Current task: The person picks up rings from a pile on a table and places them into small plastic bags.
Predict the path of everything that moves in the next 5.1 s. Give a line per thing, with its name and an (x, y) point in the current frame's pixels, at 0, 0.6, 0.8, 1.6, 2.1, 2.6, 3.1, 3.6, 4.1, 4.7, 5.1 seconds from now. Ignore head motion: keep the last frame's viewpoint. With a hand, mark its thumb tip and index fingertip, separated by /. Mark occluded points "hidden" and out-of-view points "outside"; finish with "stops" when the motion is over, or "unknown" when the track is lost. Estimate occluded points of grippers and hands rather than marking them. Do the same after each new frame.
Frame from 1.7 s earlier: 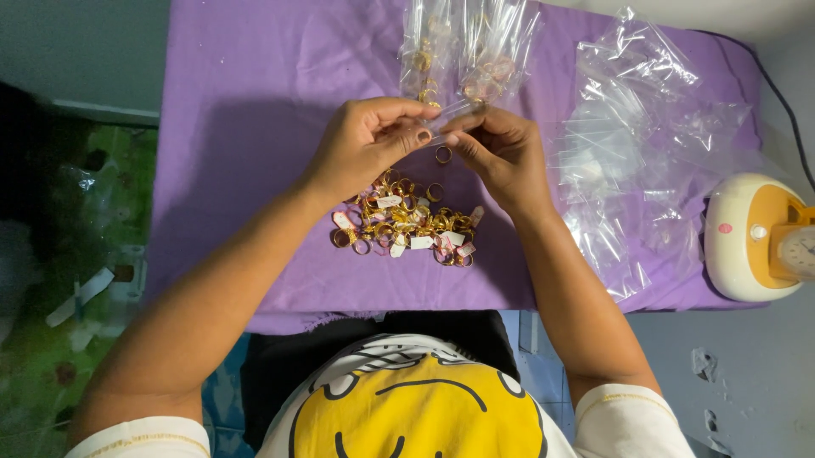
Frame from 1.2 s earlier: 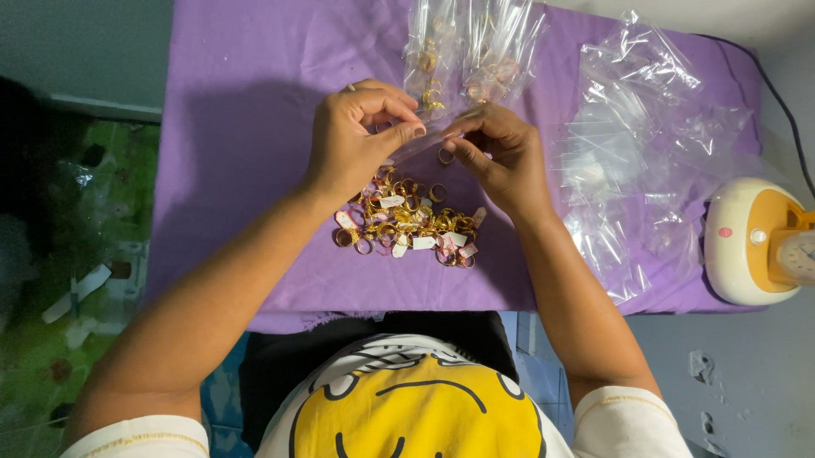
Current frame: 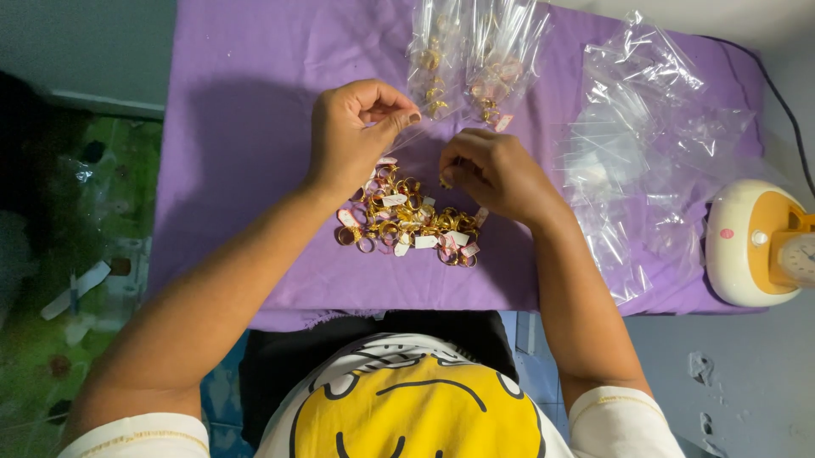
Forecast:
small clear plastic bag: (407, 135) (435, 143) (438, 142) (437, 143) (460, 130) (467, 130) (463, 125) (461, 130) (456, 138) (448, 140) (449, 137)
gold ring: (444, 182) (487, 120) (472, 130) (415, 155) (438, 138) (442, 140) (441, 134) (443, 139) (440, 155) (433, 159) (440, 158)
left hand: (421, 114)/(414, 112) (432, 130)/(427, 126) (434, 133)/(429, 128) (431, 133)/(430, 128) (444, 142)/(440, 125) (439, 153)/(439, 147) (429, 131)/(437, 131) (436, 145)/(440, 131) (438, 146)/(440, 139) (433, 138)/(435, 140) (439, 144)/(436, 145)
right hand: (447, 169)/(449, 174) (497, 105)/(497, 103) (480, 115)/(480, 115) (464, 159)/(461, 138) (482, 120)/(484, 123) (480, 130)/(494, 96) (441, 154)/(468, 94) (446, 138)/(453, 133) (446, 138)/(449, 139) (436, 142)/(438, 144) (448, 137)/(446, 143)

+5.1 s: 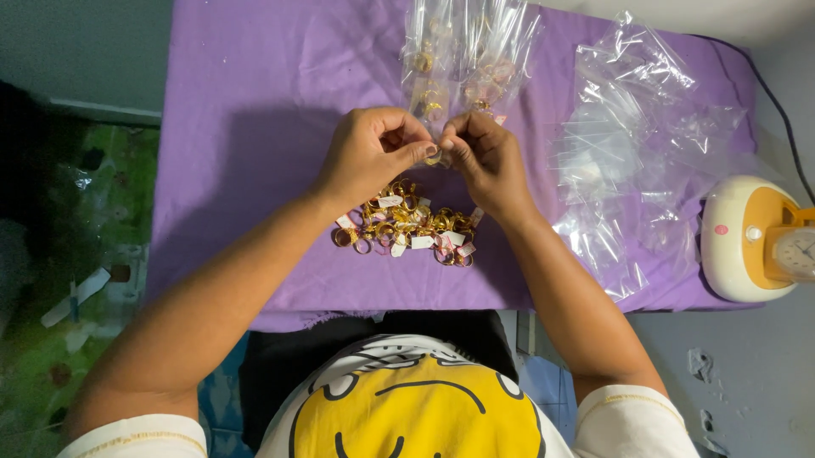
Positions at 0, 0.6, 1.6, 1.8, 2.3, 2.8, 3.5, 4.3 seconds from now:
small clear plastic bag: (441, 137) (461, 102) (476, 100) (483, 94) (487, 103) (488, 106) (498, 97) (498, 97)
gold ring: (433, 158) (453, 122) (477, 125) (487, 117) (490, 126) stops
left hand: (433, 144)/(430, 146) (420, 122)/(422, 113) (412, 123)/(421, 117) (411, 123)/(421, 117) (413, 124)/(423, 120) stops
right hand: (441, 138)/(440, 143) (462, 114)/(464, 114) (487, 117)/(489, 113) (499, 112)/(496, 108) (505, 123)/(500, 120) (503, 128)/(502, 122) (629, 107)/(635, 81) (622, 99)/(632, 90)

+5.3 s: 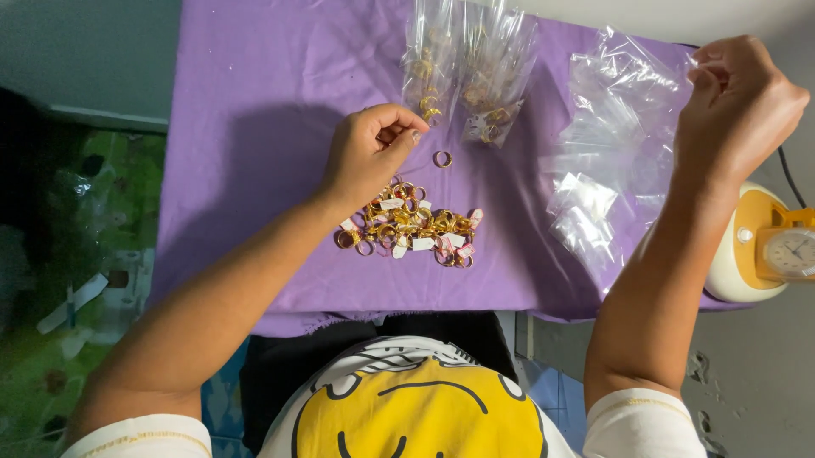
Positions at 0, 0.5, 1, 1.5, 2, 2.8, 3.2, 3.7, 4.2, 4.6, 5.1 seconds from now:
small clear plastic bag: (665, 74) (623, 83) (455, 137) (435, 153) (431, 167) (427, 162) (429, 167) (427, 170) (425, 154) (426, 153) (420, 161)
left hand: (414, 131)/(426, 131) (415, 132)/(427, 133) (441, 159)/(439, 148) (428, 150)/(426, 153) (436, 156)/(428, 153) (441, 144)/(442, 146) (444, 142)/(447, 151) (444, 146)/(451, 151) (421, 119)/(428, 120) (418, 122)/(423, 128) (423, 125)/(427, 129)
right hand: (708, 84)/(699, 61) (658, 63)/(661, 58) (474, 124)/(475, 119) (456, 134)/(456, 123) (450, 145)/(452, 136) (439, 173)/(430, 151) (437, 181)/(415, 162) (434, 184)/(416, 171) (446, 168)/(431, 132) (450, 166)/(435, 127) (445, 176)/(425, 151)

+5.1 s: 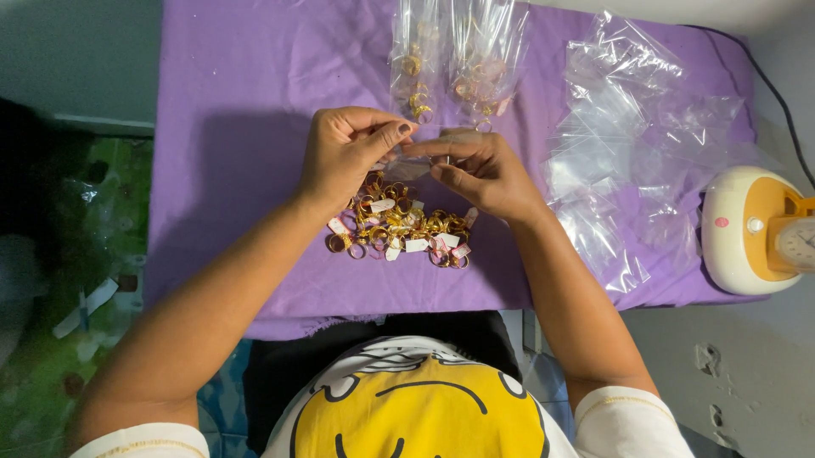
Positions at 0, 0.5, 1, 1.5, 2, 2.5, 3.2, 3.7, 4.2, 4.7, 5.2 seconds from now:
small clear plastic bag: (405, 162) (407, 159) (400, 164) (408, 154) (416, 141) (412, 137) (411, 135) (411, 132) (424, 134) stops
chunky gold ring: hidden hidden hidden hidden hidden hidden (433, 220) (452, 198) (490, 124) (483, 123) (478, 129)
left hand: (406, 125)/(411, 128) (408, 130)/(410, 127) (409, 131)/(409, 127) (402, 123)/(398, 128) (395, 111)/(394, 117) (387, 105)/(388, 114) (390, 104)/(387, 116) (386, 101)/(383, 112) (392, 111)/(390, 118) stops
right hand: (431, 176)/(410, 151) (437, 172)/(417, 141) (427, 171)/(409, 155) (424, 169)/(422, 157) (446, 151)/(451, 145) (454, 172)/(464, 166) (433, 218)/(429, 216) (453, 189)/(448, 189) (496, 115)/(496, 112) (487, 115)/(491, 112) (482, 119)/(485, 116)

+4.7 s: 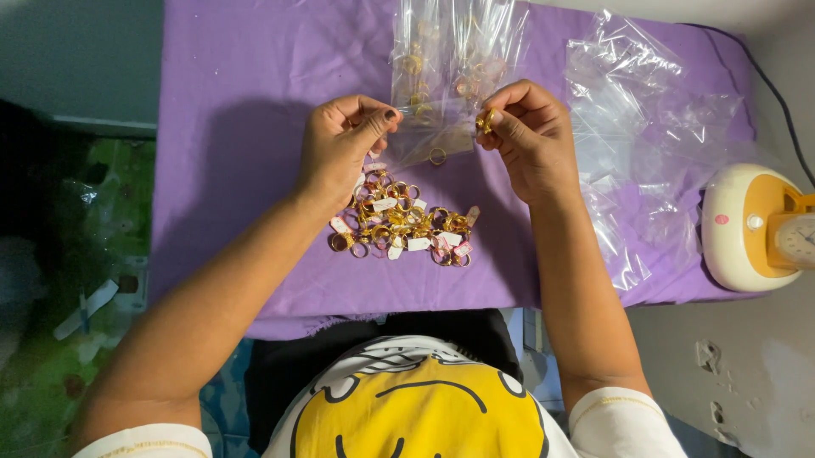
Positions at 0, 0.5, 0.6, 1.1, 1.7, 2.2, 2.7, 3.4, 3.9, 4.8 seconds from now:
chunky gold ring: (485, 122) (480, 128) (479, 131) (463, 130) (458, 136) (450, 142) (450, 137) (447, 137) (445, 138) (430, 136)
right hand: (489, 114)/(493, 111) (484, 118)/(487, 115) (482, 119)/(486, 117) (470, 125)/(477, 119) (463, 130)/(472, 122) (462, 132)/(470, 125) (482, 112)/(479, 113) (475, 116)/(465, 125) (467, 128)/(458, 124) (445, 152)/(438, 129)

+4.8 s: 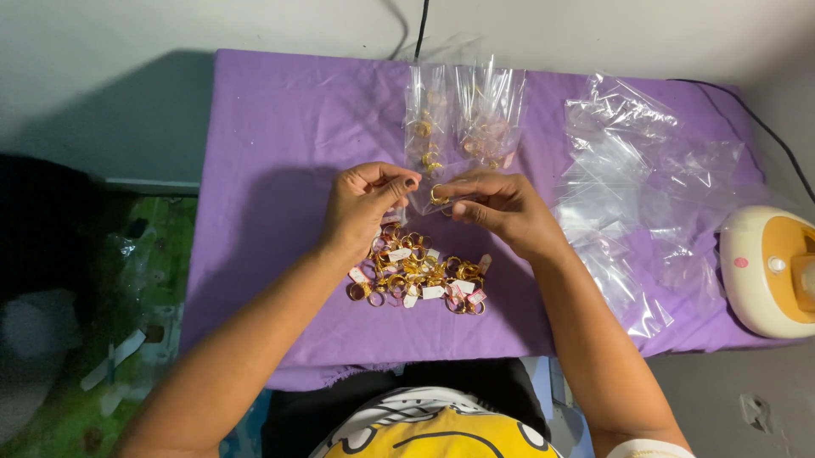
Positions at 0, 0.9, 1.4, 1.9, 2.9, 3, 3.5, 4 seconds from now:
left hand: (414, 179)/(414, 178) (421, 184)/(420, 179) (420, 185)/(421, 180) (421, 186)/(424, 186) (420, 188)/(423, 184) (420, 188)/(423, 184) (422, 189)/(425, 184) (437, 208)/(435, 194)
right hand: (452, 208)/(445, 188) (446, 205)/(442, 199) (451, 202)/(451, 189) (444, 207)/(437, 195) (444, 214)/(437, 195) (440, 210)/(434, 196) (443, 213)/(445, 203) (441, 214)/(438, 206)

